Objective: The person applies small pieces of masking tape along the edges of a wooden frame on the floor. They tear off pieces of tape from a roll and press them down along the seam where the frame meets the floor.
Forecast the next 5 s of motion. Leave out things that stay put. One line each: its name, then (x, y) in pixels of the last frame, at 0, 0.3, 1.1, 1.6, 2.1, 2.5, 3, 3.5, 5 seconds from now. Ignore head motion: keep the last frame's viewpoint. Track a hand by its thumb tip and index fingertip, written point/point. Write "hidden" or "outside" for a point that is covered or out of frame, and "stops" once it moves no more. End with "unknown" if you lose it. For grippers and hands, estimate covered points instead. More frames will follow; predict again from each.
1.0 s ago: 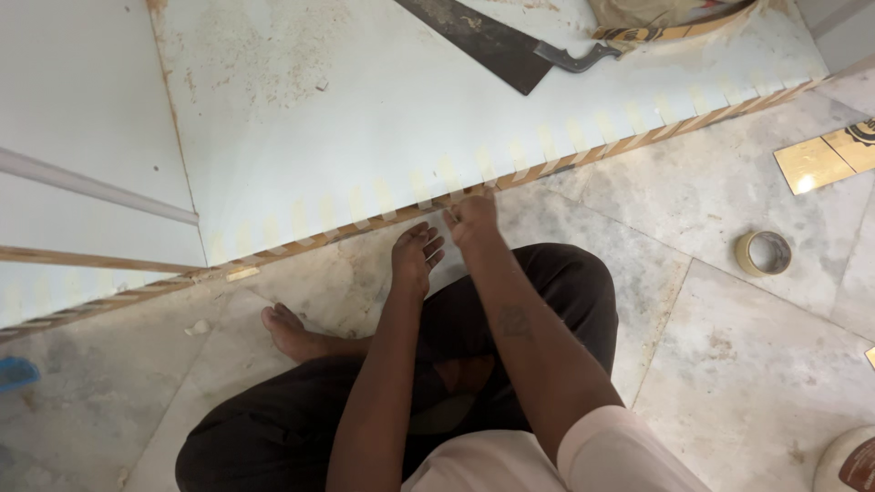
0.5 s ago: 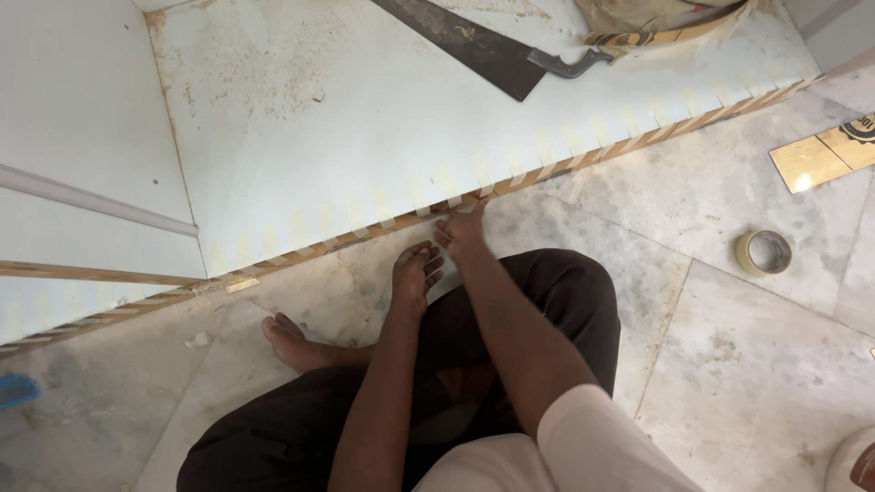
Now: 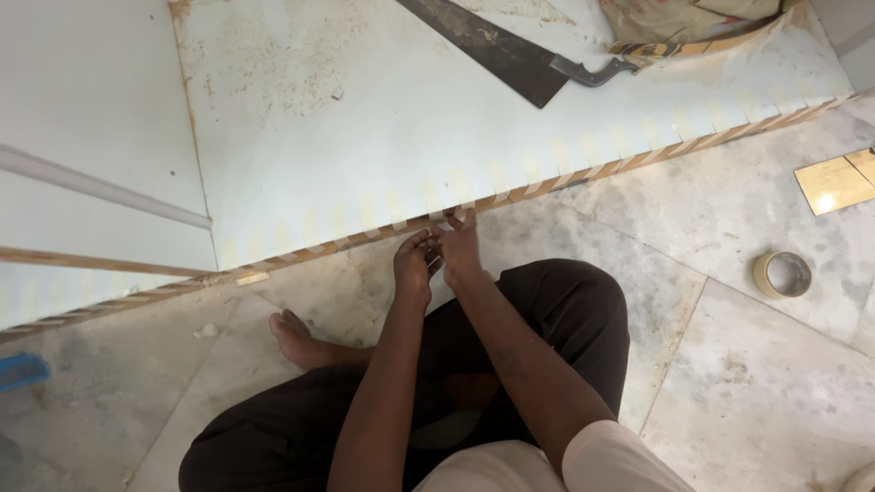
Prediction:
small piece of masking tape: hidden hidden hidden hidden hidden (414, 238) (431, 213) (432, 207) (394, 218)
left hand: (424, 242)/(429, 231) (422, 247)/(427, 234) (417, 251)/(423, 243) (417, 250)/(424, 244) (406, 255)/(413, 250) (418, 233)/(421, 246) (436, 211)/(425, 249) (426, 212)/(423, 240) (389, 221)/(386, 240)
right hand: (441, 233)/(473, 209) (441, 225)/(472, 208) (448, 222)/(462, 211) (519, 211)/(544, 204) (530, 186)/(548, 185) (464, 203)/(464, 213) (437, 208)/(454, 237) (445, 212)/(463, 232) (406, 219)/(433, 231)

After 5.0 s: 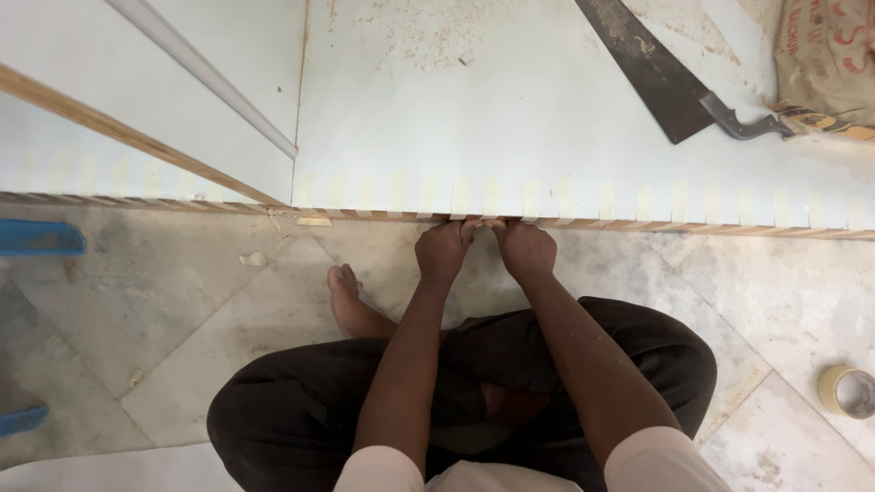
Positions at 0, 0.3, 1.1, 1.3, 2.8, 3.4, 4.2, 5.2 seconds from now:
left hand: (477, 221)/(463, 237) (466, 234)/(455, 241) (472, 234)/(449, 211) (475, 231)/(454, 208) (396, 216)/(390, 211) (388, 217)/(377, 216) (457, 281)/(462, 274) (466, 270)/(464, 269)
right hand: (491, 223)/(511, 244) (496, 236)/(508, 241) (476, 250)/(469, 245) (474, 250)/(475, 247) (484, 263)/(475, 254) (493, 258)/(485, 252) (492, 266)/(496, 263) (482, 272)/(481, 267)

